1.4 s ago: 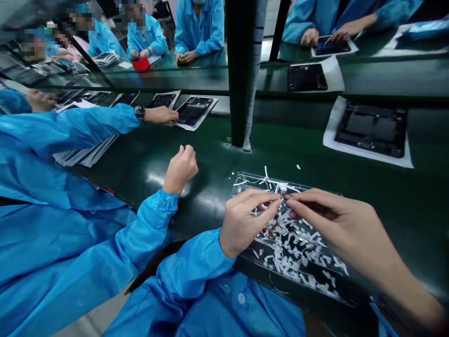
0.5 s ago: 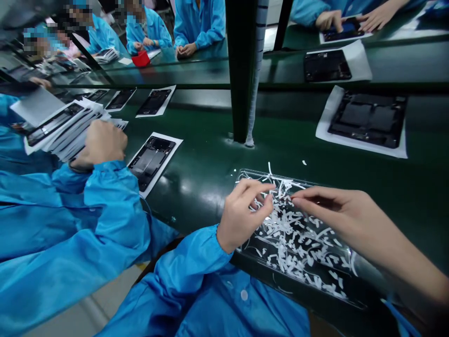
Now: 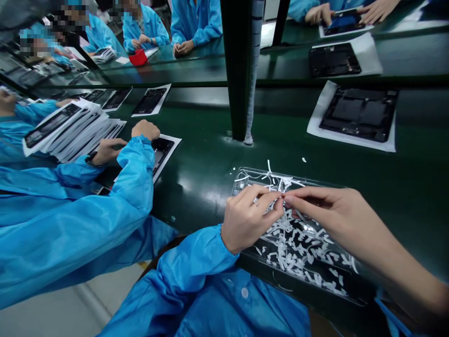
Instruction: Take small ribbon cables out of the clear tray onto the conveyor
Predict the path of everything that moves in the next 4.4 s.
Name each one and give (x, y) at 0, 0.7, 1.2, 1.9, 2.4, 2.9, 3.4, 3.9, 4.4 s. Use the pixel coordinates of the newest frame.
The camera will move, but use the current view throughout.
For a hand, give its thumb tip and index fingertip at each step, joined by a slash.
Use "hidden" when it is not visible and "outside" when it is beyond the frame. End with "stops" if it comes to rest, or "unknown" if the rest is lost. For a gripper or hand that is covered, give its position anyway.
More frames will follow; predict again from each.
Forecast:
small orange ribbon cable: (283, 197) (284, 198) (294, 204) (304, 201) (297, 211) (323, 216) (307, 207) (298, 202) (299, 195)
left hand: (278, 197)/(280, 196) (275, 194)/(280, 196) (283, 199)/(286, 197) (283, 207)/(286, 209) (284, 208)/(287, 209) (313, 221)/(312, 202) (303, 209)/(306, 206) (305, 205)/(300, 206) (296, 197)/(294, 183)
right hand: (285, 197)/(278, 200) (291, 202)/(290, 205) (296, 209)/(292, 211) (326, 211)/(322, 212) (308, 213)/(306, 216) unknown

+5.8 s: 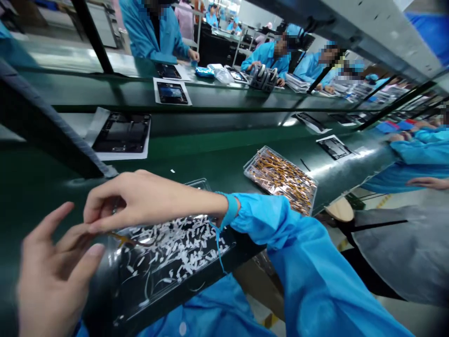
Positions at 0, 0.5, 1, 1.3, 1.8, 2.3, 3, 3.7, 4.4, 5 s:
small orange ribbon cable: (123, 240) outside hidden hidden hidden hidden hidden hidden hidden hidden
right hand: (89, 228)/(92, 232) outside (187, 178)/(193, 178) (171, 175)/(174, 172) (176, 183)/(178, 186) (173, 176)/(170, 169) (173, 172)/(171, 168) (171, 174)/(178, 171) (175, 173)/(178, 174) (195, 223)/(194, 223)

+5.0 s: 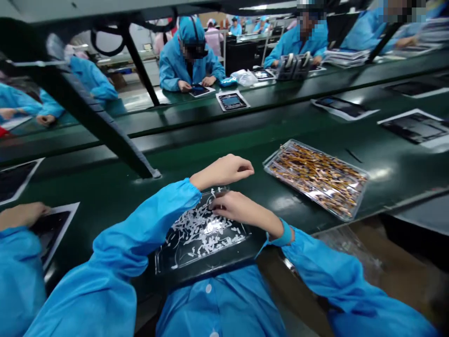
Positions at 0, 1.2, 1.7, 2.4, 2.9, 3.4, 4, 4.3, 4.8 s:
left hand: (252, 173)/(252, 176) (297, 175)/(294, 175) (308, 162)/(308, 163) (311, 180)/(310, 174) (308, 167)/(308, 169) (301, 164)/(307, 165) (307, 184)/(310, 174) (306, 176)/(304, 176) (309, 179)/(312, 171)
right hand: (212, 211)/(212, 212) (305, 181)/(303, 178) (336, 172)/(334, 175) (313, 183)/(315, 176) (312, 186)/(314, 176) (311, 184)/(310, 175) (306, 184)/(314, 170) (304, 186)/(311, 171) (317, 180)/(311, 176)

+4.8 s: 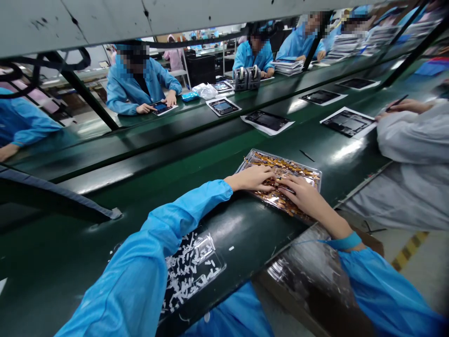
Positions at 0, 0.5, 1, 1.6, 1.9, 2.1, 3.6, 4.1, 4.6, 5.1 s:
bunch of orange ribbon cables: hidden (277, 179) (275, 176) (279, 170) (254, 160) (207, 165) (164, 206) (169, 201) (146, 205) (146, 205)
small orange ribbon cable: hidden hidden hidden hidden hidden hidden hidden hidden (155, 198) (156, 234)
left hand: (273, 188)/(275, 180) (275, 180)/(278, 177) (270, 182)/(272, 177) (268, 171)/(277, 170) (247, 163)/(246, 165) (207, 170)/(206, 172) (155, 214)/(158, 206) (157, 212)/(162, 207) (150, 203)/(156, 200) (153, 234)/(158, 233)
right hand: (280, 189)/(275, 184) (275, 189)/(274, 177) (276, 185)/(274, 177) (281, 174)/(278, 176) (250, 164)/(262, 168) (207, 170)/(222, 169) (166, 200)/(170, 198) (167, 190)/(169, 187) (153, 198)/(159, 197) (157, 236)/(157, 236)

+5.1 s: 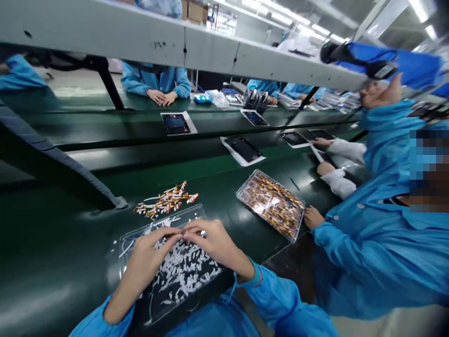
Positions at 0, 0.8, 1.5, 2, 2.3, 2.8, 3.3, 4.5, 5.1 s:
small orange ribbon cable: (182, 232) (174, 235) (176, 239) (178, 243) (180, 239) (181, 238) (173, 242) (186, 241) (179, 241)
left hand: (181, 232)/(184, 232) (169, 240)/(170, 236) (169, 242)/(172, 240) (164, 242)/(170, 238) (174, 245)/(175, 239) (171, 249)/(175, 236) (150, 240)/(157, 237) (180, 248)/(183, 248) (175, 247)/(176, 244)
right hand: (185, 235)/(181, 234) (174, 241)/(173, 240) (174, 246)/(173, 246) (178, 242)/(182, 243) (177, 242)/(178, 244) (183, 243)/(185, 245) (181, 252)/(184, 251) (182, 249)/(172, 227) (182, 240)/(171, 229)

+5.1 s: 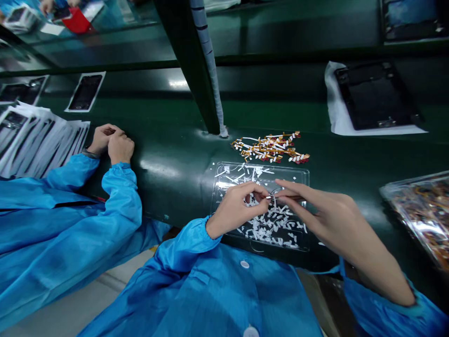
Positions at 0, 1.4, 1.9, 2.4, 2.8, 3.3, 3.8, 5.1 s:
small orange ribbon cable: (272, 197) (265, 187) (265, 188) (191, 168) (168, 170) (168, 170) (168, 170) hidden
small orange ribbon cable: hidden hidden hidden hidden (271, 138) (284, 114) (270, 187) (272, 192)
left hand: (267, 201)/(270, 199) (268, 195)/(266, 178) (264, 195)/(259, 170) (173, 168)/(174, 163) (155, 177)/(146, 167) (175, 178)/(178, 175) (264, 184)/(266, 184) (271, 193)/(273, 189)
right hand: (284, 201)/(272, 182) (271, 198)/(269, 190) (270, 197)/(268, 190) (276, 204)/(282, 208) (267, 141)/(269, 136) (285, 119)/(287, 119) (272, 197)/(271, 196) (274, 199)/(269, 194)

